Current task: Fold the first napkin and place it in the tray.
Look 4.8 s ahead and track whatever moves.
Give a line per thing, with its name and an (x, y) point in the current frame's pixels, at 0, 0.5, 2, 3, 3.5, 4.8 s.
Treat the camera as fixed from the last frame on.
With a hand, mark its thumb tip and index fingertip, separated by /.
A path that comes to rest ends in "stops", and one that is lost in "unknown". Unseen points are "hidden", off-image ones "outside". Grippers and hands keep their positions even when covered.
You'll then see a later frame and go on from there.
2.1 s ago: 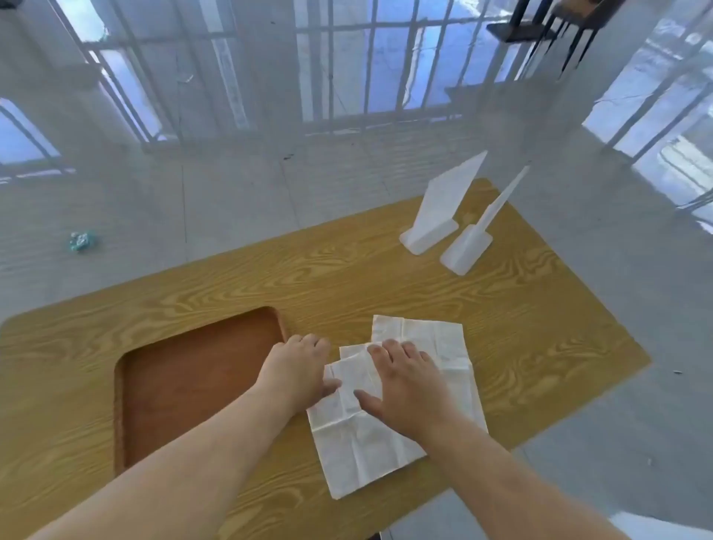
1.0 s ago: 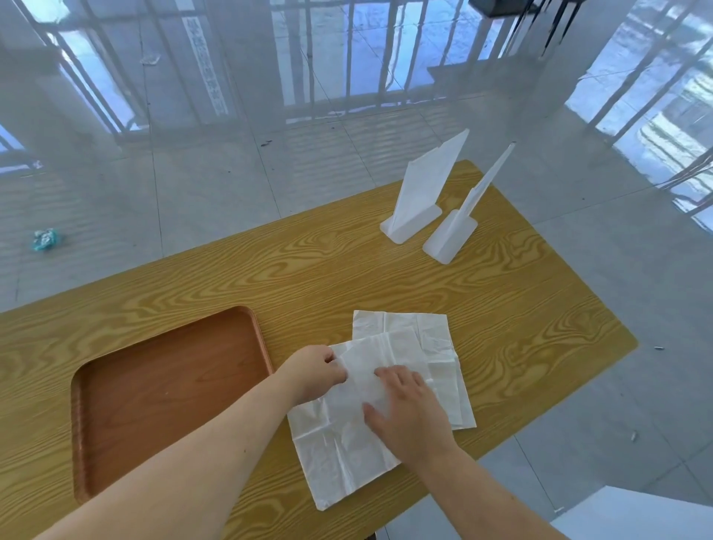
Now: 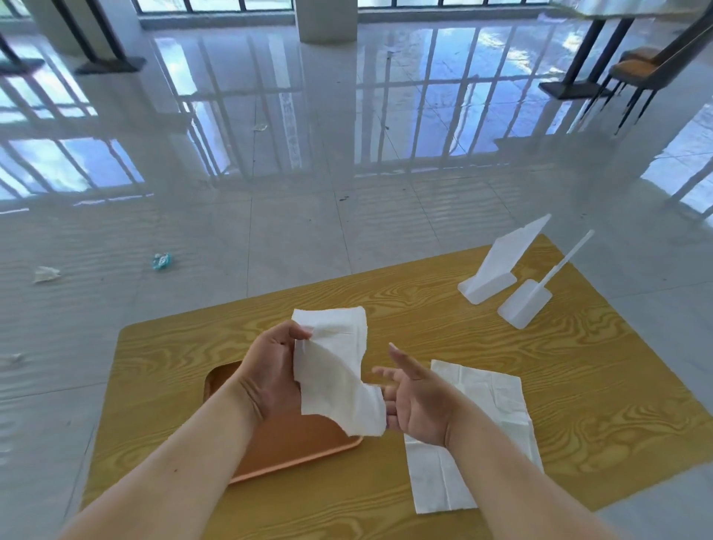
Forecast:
white paper napkin: (334, 367) (274, 367) (317, 354) (295, 369) (295, 345) (276, 341)
left hand: (317, 338)/(340, 331) (259, 335)/(290, 331) (280, 332)/(276, 308) (298, 316)/(300, 317) (266, 299)/(257, 256) (266, 326)/(261, 313)
right hand: (384, 345)/(372, 371) (326, 335)/(329, 347) (351, 329)/(332, 316) (350, 426)/(349, 330) (304, 370)/(298, 357) (296, 329)/(296, 328)

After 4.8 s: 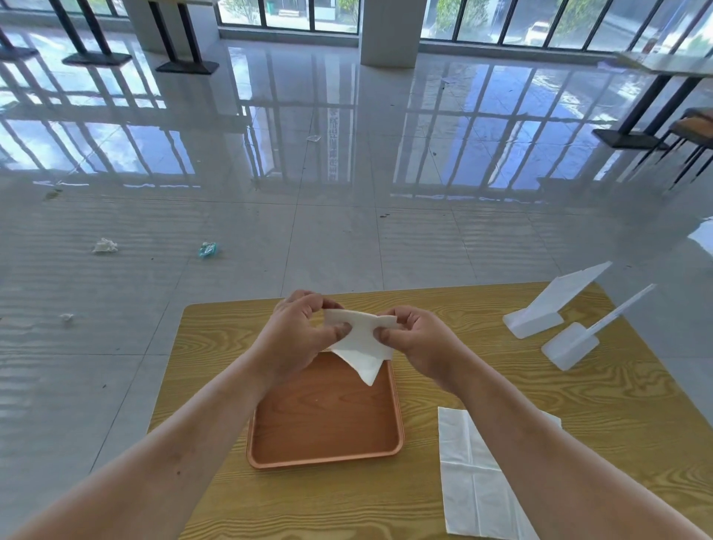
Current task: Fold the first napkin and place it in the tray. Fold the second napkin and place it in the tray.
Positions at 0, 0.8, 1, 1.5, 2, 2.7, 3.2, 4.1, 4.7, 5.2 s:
white paper napkin: (361, 340) (360, 318) (356, 322) (345, 340) (330, 389) (326, 397) stops
white paper napkin: (479, 471) (479, 471) (479, 471) (479, 471) (479, 471) (479, 471) (479, 471) (479, 471) (505, 468) (470, 366)
left hand: (348, 325)/(344, 312) (335, 315)/(346, 313) (329, 319)/(345, 314) (328, 343)/(324, 318) (306, 389)/(303, 384) (321, 432)/(322, 399) (358, 419)/(353, 390) (489, 432)/(479, 399) (507, 433)/(494, 427) (468, 344)/(479, 344)
right hand: (374, 332)/(373, 331) (379, 323)/(366, 312) (379, 322)/(370, 314) (364, 349)/(364, 330) (354, 395)/(352, 385) (341, 431)/(336, 399) (381, 424)/(379, 385) (516, 495)/(515, 462) (527, 472)/(532, 447) (519, 390)/(485, 405)

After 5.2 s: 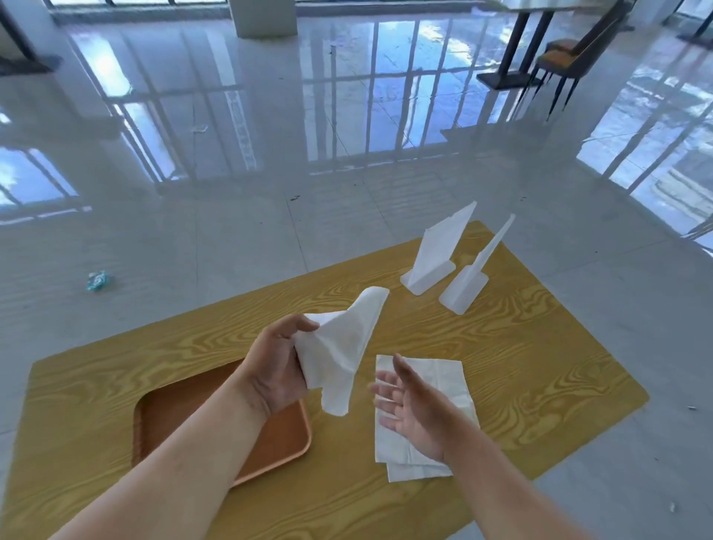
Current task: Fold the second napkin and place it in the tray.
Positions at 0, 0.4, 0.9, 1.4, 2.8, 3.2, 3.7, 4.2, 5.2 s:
white paper napkin: (339, 347) (240, 347) (219, 354) (180, 368) (239, 346) (229, 345) (230, 346) (227, 334) (220, 361)
left hand: (320, 328)/(345, 321) (201, 326)/(250, 310) (151, 342)/(186, 324) (139, 351)/(180, 340) (191, 367)/(188, 329) (173, 356)/(156, 305) (171, 332)/(165, 339) (184, 306)/(178, 306) (196, 370)/(176, 324)
right hand: (391, 357)/(374, 377) (277, 324)/(248, 343) (245, 336)/(237, 320) (251, 351)/(289, 309) (239, 305)/(238, 296) (267, 325)/(283, 263) (282, 300)/(269, 308) (243, 351)/(253, 305) (226, 363)/(261, 286)

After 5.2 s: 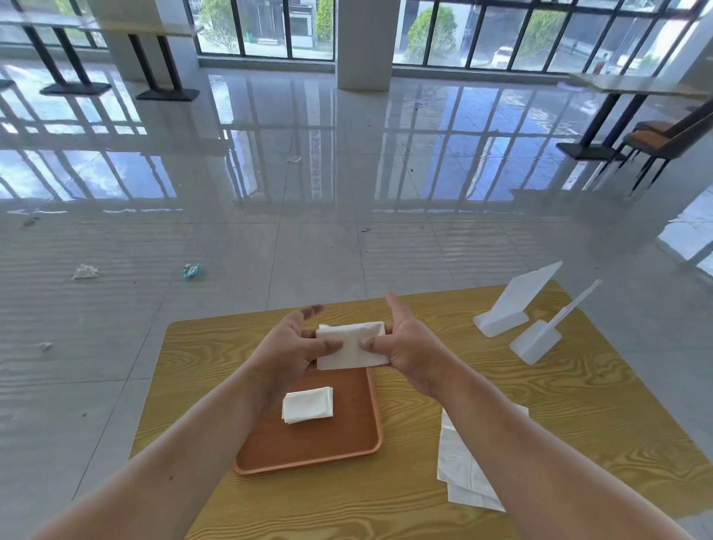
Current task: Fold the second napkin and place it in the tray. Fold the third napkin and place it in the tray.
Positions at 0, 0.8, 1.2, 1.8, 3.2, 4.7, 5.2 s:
white paper napkin: (351, 345) (352, 340) (357, 338) (348, 330) (324, 324) (307, 400) (316, 403)
left hand: (340, 346)/(325, 310) (343, 339)/(340, 330) (348, 327)/(355, 326) (329, 320)/(339, 325) (314, 331)/(306, 318) (305, 429)/(305, 399) (356, 415)/(352, 386)
right hand: (361, 347)/(387, 295) (371, 335)/(360, 324) (362, 315)/(350, 325) (364, 318)/(350, 313) (341, 331)/(342, 320) (318, 427)/(316, 398) (369, 407)/(372, 377)

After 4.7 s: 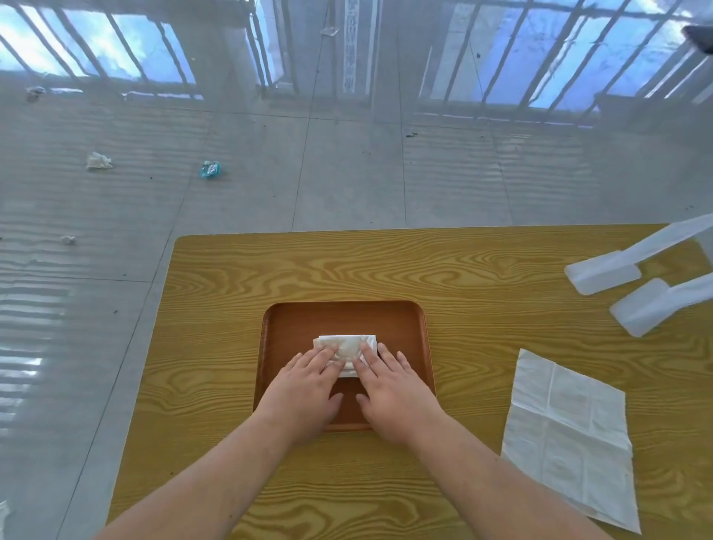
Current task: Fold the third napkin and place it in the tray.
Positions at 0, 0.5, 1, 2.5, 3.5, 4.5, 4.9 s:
white paper napkin: (570, 429) (570, 429) (570, 429) (551, 381) (450, 337) (461, 324) (462, 315)
left hand: (342, 390)/(342, 351) (409, 386)/(404, 345) (542, 445)/(546, 404) (542, 334)/(522, 337) (439, 347)/(421, 293) (448, 305)/(448, 292) (422, 300)/(447, 297)
right hand: (358, 389)/(356, 351) (427, 379)/(433, 339) (568, 448)/(584, 417) (602, 409)/(618, 427) (471, 337)/(502, 263) (486, 295)/(464, 287) (480, 305)/(460, 300)

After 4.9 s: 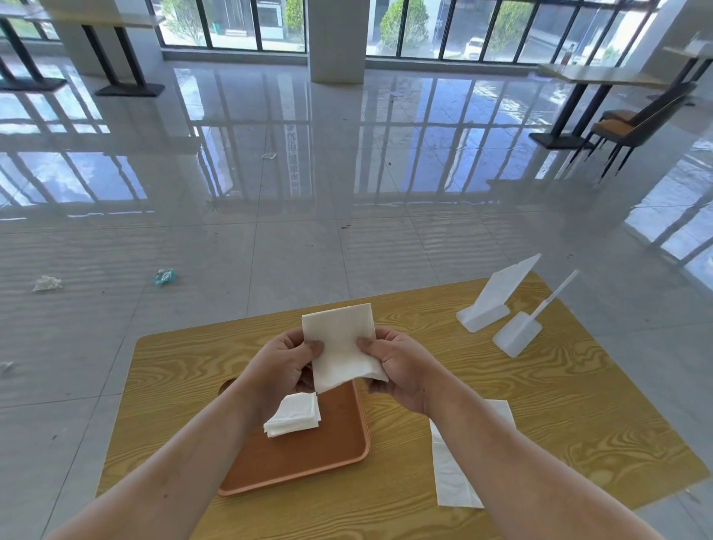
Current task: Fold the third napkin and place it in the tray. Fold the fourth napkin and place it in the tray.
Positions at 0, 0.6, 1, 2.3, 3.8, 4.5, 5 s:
white paper napkin: (342, 346) (348, 360) (342, 362) (289, 404) (285, 413) stops
left hand: (322, 343)/(335, 338) (311, 347)/(333, 350) (330, 361)/(329, 349) (270, 402)/(262, 412) (370, 408)/(363, 402) (457, 443)/(455, 434) (453, 441)/(446, 438)
right hand: (355, 339)/(347, 339) (368, 349)/(352, 349) (356, 360)/(349, 334) (317, 402)/(317, 411) (413, 409)/(418, 408) (515, 475)/(509, 455) (516, 482)/(506, 461)

